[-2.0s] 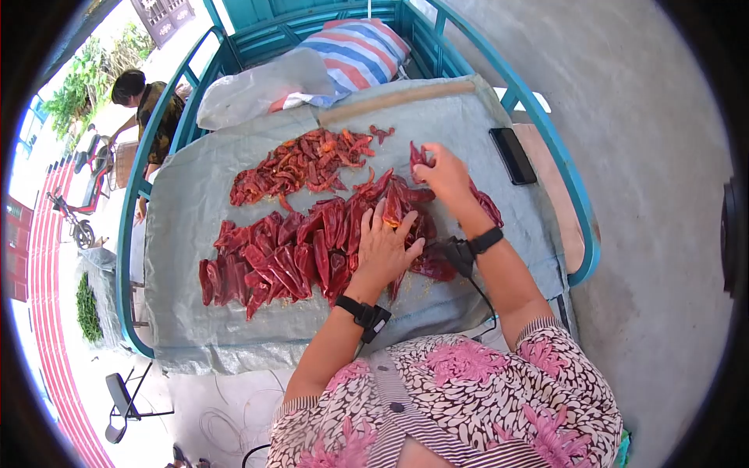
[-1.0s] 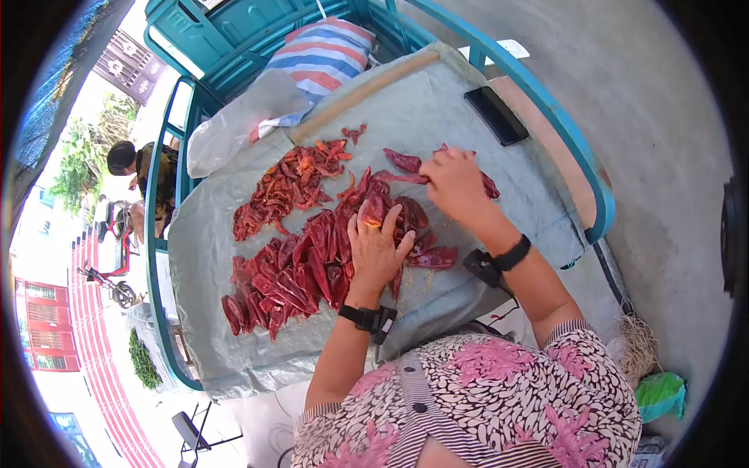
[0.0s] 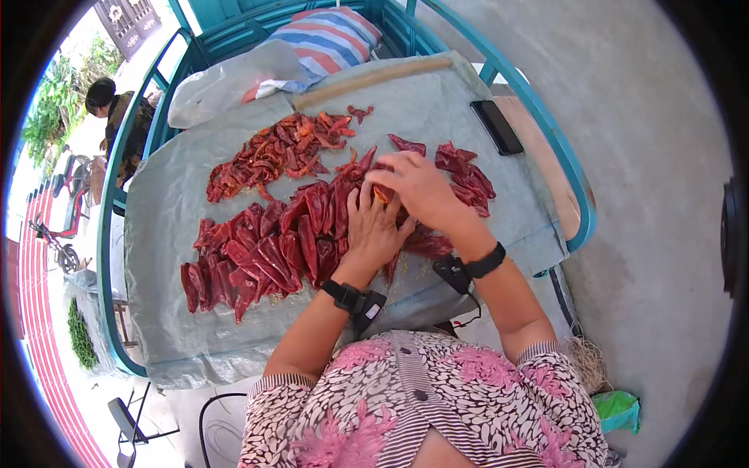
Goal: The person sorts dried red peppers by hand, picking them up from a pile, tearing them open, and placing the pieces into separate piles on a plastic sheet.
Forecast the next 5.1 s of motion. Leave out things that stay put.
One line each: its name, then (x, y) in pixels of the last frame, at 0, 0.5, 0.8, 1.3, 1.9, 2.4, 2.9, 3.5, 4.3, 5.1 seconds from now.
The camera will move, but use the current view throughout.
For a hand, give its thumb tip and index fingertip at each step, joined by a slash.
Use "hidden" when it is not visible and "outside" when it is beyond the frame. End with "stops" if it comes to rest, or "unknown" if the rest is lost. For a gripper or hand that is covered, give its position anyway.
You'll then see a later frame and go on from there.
dried red pepper with orange patch: (382, 193) (433, 193) (459, 193) stops
thin curved dried red pepper: hidden hidden hidden hidden (426, 227) (464, 230) (438, 221) hidden hidden hidden
flat dark red dried pepper: (429, 245) (429, 245) (429, 245) (429, 245) (429, 245) (429, 245) (433, 252) (450, 225) (438, 223) (438, 223)
left hand: (413, 220)/(403, 186) (405, 213)/(403, 189) (397, 208)/(398, 194) (416, 213)/(427, 202) (289, 260)/(307, 221) (400, 258)/(411, 221) (413, 249)/(429, 223) (420, 241)/(431, 213) (405, 234)/(416, 220) (374, 215)/(376, 198)
right hand: (395, 183)/(382, 175) (449, 207)/(453, 188) (446, 223)/(450, 202) (442, 239)/(447, 214) (429, 245)/(432, 226) (467, 239)/(472, 221) (451, 254)/(451, 228) (467, 222)/(472, 201) (455, 166)/(462, 147) (439, 172)/(437, 149)

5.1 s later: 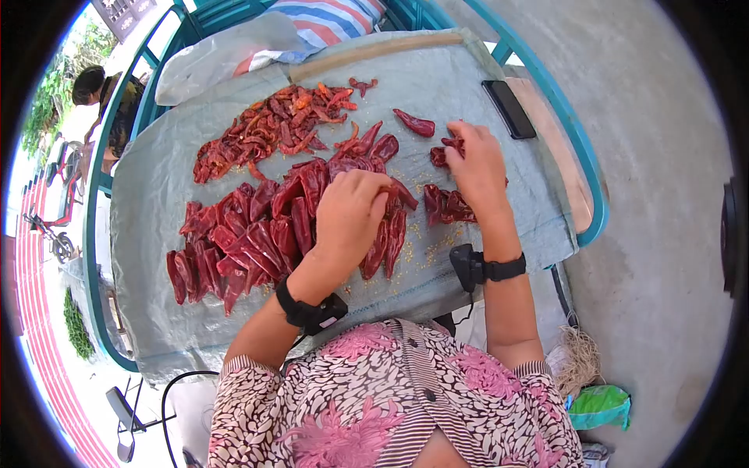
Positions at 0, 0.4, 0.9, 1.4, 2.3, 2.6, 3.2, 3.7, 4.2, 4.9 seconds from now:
broad glossy red dried pepper: hidden (362, 161) (400, 160) (410, 193) (429, 187) hidden hidden hidden hidden hidden
dark red dried pepper: (384, 149) (388, 153) (451, 145) (450, 149) hidden hidden hidden hidden hidden hidden
pointed dried red pepper: hidden hidden hidden (372, 136) (372, 136) (372, 136) (372, 136) (382, 151) (417, 174) hidden
left hand: (382, 197)/(385, 177) (343, 167)/(336, 140) (391, 170)/(387, 139) (391, 206)/(397, 180) (387, 198)/(402, 172) (392, 194)/(406, 169) (371, 159)/(366, 144) (372, 173)/(368, 151) (379, 178)/(390, 147) (327, 149)/(350, 143)
right hand: (453, 151)/(451, 126) (401, 158)/(389, 141) (466, 137)/(470, 124) (424, 202)/(416, 178) (431, 196)/(428, 179) (443, 175)/(454, 144) (415, 188)/(409, 173) (410, 196)/(404, 184) (414, 187)/(418, 165) (411, 178)/(419, 154)

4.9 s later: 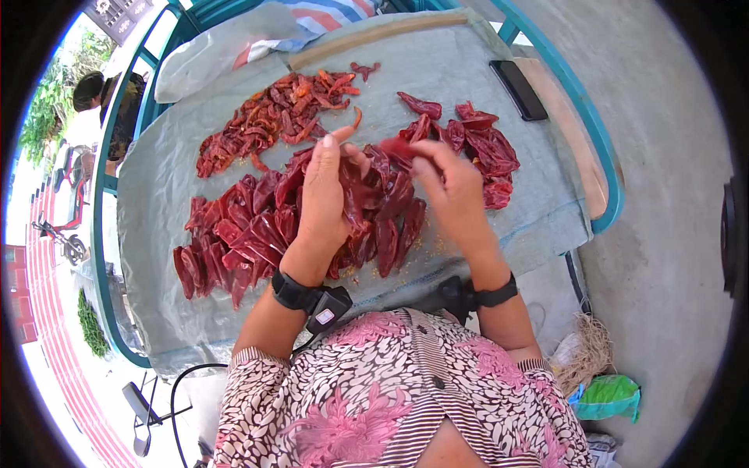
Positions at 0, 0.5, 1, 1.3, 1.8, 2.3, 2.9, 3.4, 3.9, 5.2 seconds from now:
short wide dried red pepper: hidden hidden hidden (371, 130) (391, 135) stops
wrinkled dried red pepper: hidden hidden hidden hidden hidden (415, 187) (414, 174) (407, 187) (424, 173) hidden
long dried red pepper: (411, 229) (411, 229) (411, 229) (411, 229) (411, 229) (411, 229) (411, 229) (411, 229) (411, 229) (411, 156)
left hand: (326, 137)/(351, 129) (373, 151)/(374, 124) (365, 172)/(377, 157) (369, 142)/(359, 116) (397, 204)/(384, 189) (397, 199)/(395, 188) (394, 198)/(399, 160) (377, 184)/(397, 156) (373, 181)/(367, 134) (331, 157)/(329, 120)
right hand: (416, 164)/(423, 138) (408, 186)/(414, 152) (416, 172)/(413, 150) (410, 166)/(406, 157) (414, 164)/(413, 159) (430, 181)/(421, 155) (412, 190)/(422, 155) (409, 194)/(417, 159) (426, 219)/(410, 204) (419, 170)/(438, 130)

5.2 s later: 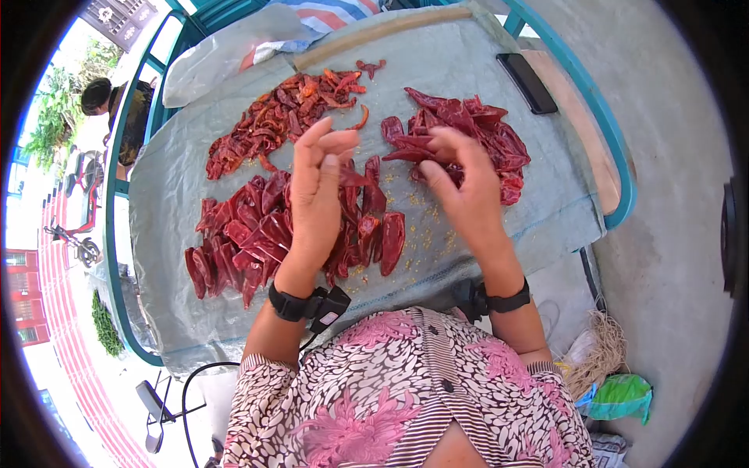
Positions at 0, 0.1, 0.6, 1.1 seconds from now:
left hand: (335, 156)/(332, 119) (368, 161)/(367, 120) (385, 196)/(379, 149) (380, 197)/(384, 157)
right hand: (425, 167)/(443, 125) (395, 195)/(401, 155) (432, 168)/(442, 131) (406, 195)/(404, 172)

